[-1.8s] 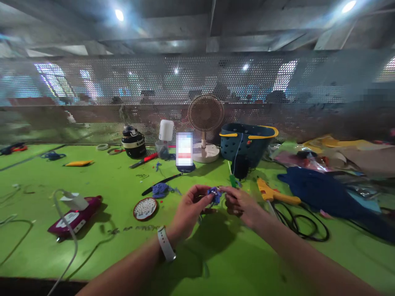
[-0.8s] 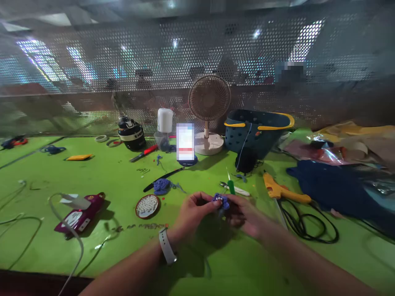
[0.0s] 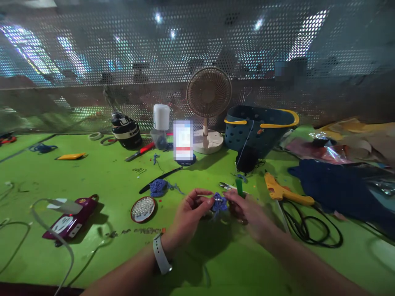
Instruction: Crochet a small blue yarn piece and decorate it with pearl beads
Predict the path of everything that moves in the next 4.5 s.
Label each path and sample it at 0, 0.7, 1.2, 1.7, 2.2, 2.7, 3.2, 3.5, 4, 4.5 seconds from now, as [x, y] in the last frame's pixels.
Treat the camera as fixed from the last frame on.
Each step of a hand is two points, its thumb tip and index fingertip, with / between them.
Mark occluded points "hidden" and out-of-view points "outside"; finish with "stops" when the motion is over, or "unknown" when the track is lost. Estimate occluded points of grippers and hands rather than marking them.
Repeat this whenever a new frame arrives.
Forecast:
green-handled crochet hook: [239, 186] [244, 199] [245, 201] [242, 200] [239, 204] [245, 192] [244, 203] [240, 204] [248, 190] [242, 192]
left hand: [216, 200]/[212, 197] [214, 197]/[212, 195] [217, 207]/[213, 200] [216, 203]/[207, 198] [218, 207]/[214, 200] [218, 207]/[214, 200] [215, 205]/[218, 199] [221, 210]/[220, 199] [212, 199]/[217, 194] [225, 221]/[222, 199]
right hand: [222, 194]/[229, 201] [223, 209]/[217, 201] [223, 205]/[218, 203] [222, 203]/[220, 201] [224, 203]/[222, 205] [224, 200]/[223, 199] [229, 203]/[225, 201] [227, 206]/[223, 203] [228, 199]/[229, 200] [223, 206]/[228, 206]

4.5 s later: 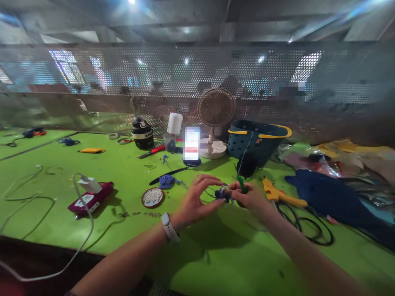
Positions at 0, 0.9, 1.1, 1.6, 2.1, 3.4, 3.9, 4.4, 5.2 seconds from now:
blue crochet piece with pearl beads: [223, 194] [219, 200] [217, 200] [225, 195] [223, 198] [222, 198] [227, 202] [229, 206] [228, 205]
green-handled crochet hook: [241, 183] [236, 184] [235, 185] [244, 181] [242, 181] [247, 193] [251, 191] [262, 191] [240, 185]
left hand: [226, 202]/[224, 185] [230, 210]/[230, 197] [229, 208]/[227, 202] [216, 184]/[217, 186] [214, 183]/[225, 190] [225, 198]/[224, 193] [228, 207]/[231, 202] [223, 210]/[231, 190] [230, 204]/[230, 200]
right hand: [224, 193]/[228, 196] [220, 197]/[225, 198] [220, 197]/[224, 200] [227, 190]/[232, 193] [226, 191]/[231, 195] [228, 194]/[231, 201] [229, 195]/[232, 204] [236, 196]/[240, 206] [229, 187]/[227, 195]

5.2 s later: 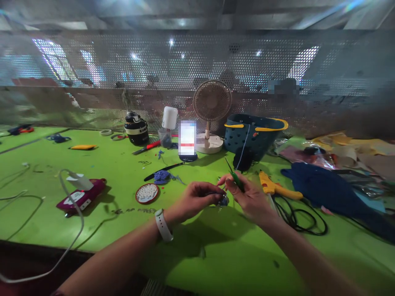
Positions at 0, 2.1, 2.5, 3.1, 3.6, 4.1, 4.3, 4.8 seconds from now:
blue crochet piece with pearl beads: [223, 199] [223, 198] [218, 196] [217, 194] [216, 193] stops
green-handled crochet hook: [236, 178] [227, 174] [223, 176] [234, 183] [229, 183] stops
white thread snips: [226, 179] [226, 179] [226, 179] [226, 179] [226, 179] [244, 184] [253, 186] [223, 186]
left hand: [225, 198]/[225, 194] [185, 188]/[180, 189] [180, 177]/[180, 180] unknown
right hand: [224, 180]/[223, 189] [220, 177]/[223, 189] [219, 180]/[218, 189] [238, 194]/[239, 196] [250, 194]/[243, 187] unknown

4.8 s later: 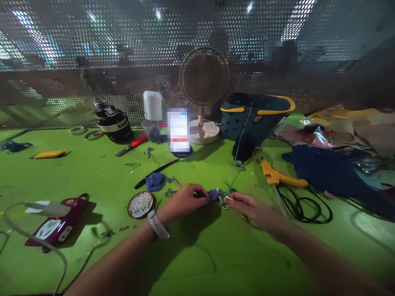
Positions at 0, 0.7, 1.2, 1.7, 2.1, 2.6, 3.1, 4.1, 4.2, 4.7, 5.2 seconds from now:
white thread snips: [232, 201] [219, 196] [227, 190] stops
left hand: [211, 199]/[208, 201] [212, 203]/[208, 201] [208, 199]/[206, 197] [209, 189]/[210, 190] [214, 196]/[211, 187] [215, 196]/[212, 192] [212, 192]/[212, 199] [210, 188]/[208, 195] [211, 191]/[210, 191] [210, 195]/[213, 195] [208, 190]/[206, 195]
right hand: [225, 203]/[225, 209] [215, 205]/[215, 195] [219, 196]/[221, 201] [219, 197]/[218, 199] [219, 198]/[221, 200] [219, 199]/[221, 203] [221, 202]/[221, 204] [223, 200]/[225, 202] [223, 200]/[225, 202] stops

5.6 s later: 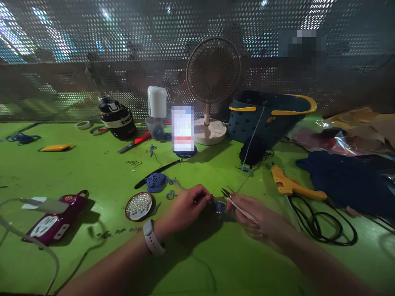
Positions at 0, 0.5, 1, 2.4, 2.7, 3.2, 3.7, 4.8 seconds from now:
blue crochet piece with pearl beads: [220, 207] [217, 203] [220, 205] [220, 207] [215, 205] [212, 184] [218, 192] [218, 192]
white thread snips: [239, 207] [235, 216] [230, 201] [234, 201] [237, 201] [232, 214] [233, 210] [238, 209]
left hand: [211, 196]/[210, 202] [212, 195]/[209, 201] [217, 197]/[211, 207] [216, 196]/[210, 207] [214, 191]/[211, 202] [209, 191]/[211, 197] [211, 200]/[211, 207] [214, 209]/[210, 216]
right hand: [229, 196]/[228, 210] [228, 201]/[225, 221] [219, 210]/[218, 213] [225, 208]/[228, 212] [228, 205]/[232, 215] [223, 216]/[224, 214] [226, 212]/[225, 204] [227, 213]/[231, 218]

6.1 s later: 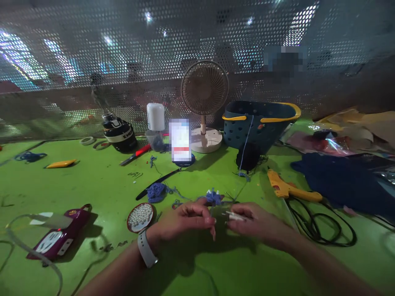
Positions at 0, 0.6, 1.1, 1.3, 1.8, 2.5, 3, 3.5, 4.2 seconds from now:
blue crochet piece with pearl beads: [213, 197] [222, 212] [224, 216] [224, 216] [223, 212] [214, 212] [218, 212] stops
white thread snips: [236, 216] [237, 207] [236, 211] [237, 208] [236, 211] [233, 222] [234, 217] [233, 221] [238, 207]
left hand: [215, 223]/[214, 233] [216, 207]/[215, 231] [218, 218]/[220, 223] [216, 216]/[216, 218] [219, 228]/[215, 232] [213, 206]/[210, 215] [217, 214]/[213, 221] [215, 208]/[211, 215] [216, 213]/[212, 218]
right hand: [225, 220]/[230, 227] [225, 214]/[230, 220] [227, 218]/[235, 225] [228, 217]/[236, 224] [228, 215]/[236, 223] [225, 207]/[226, 229] [226, 203]/[226, 224] [222, 207]/[224, 229] [230, 198]/[228, 214]

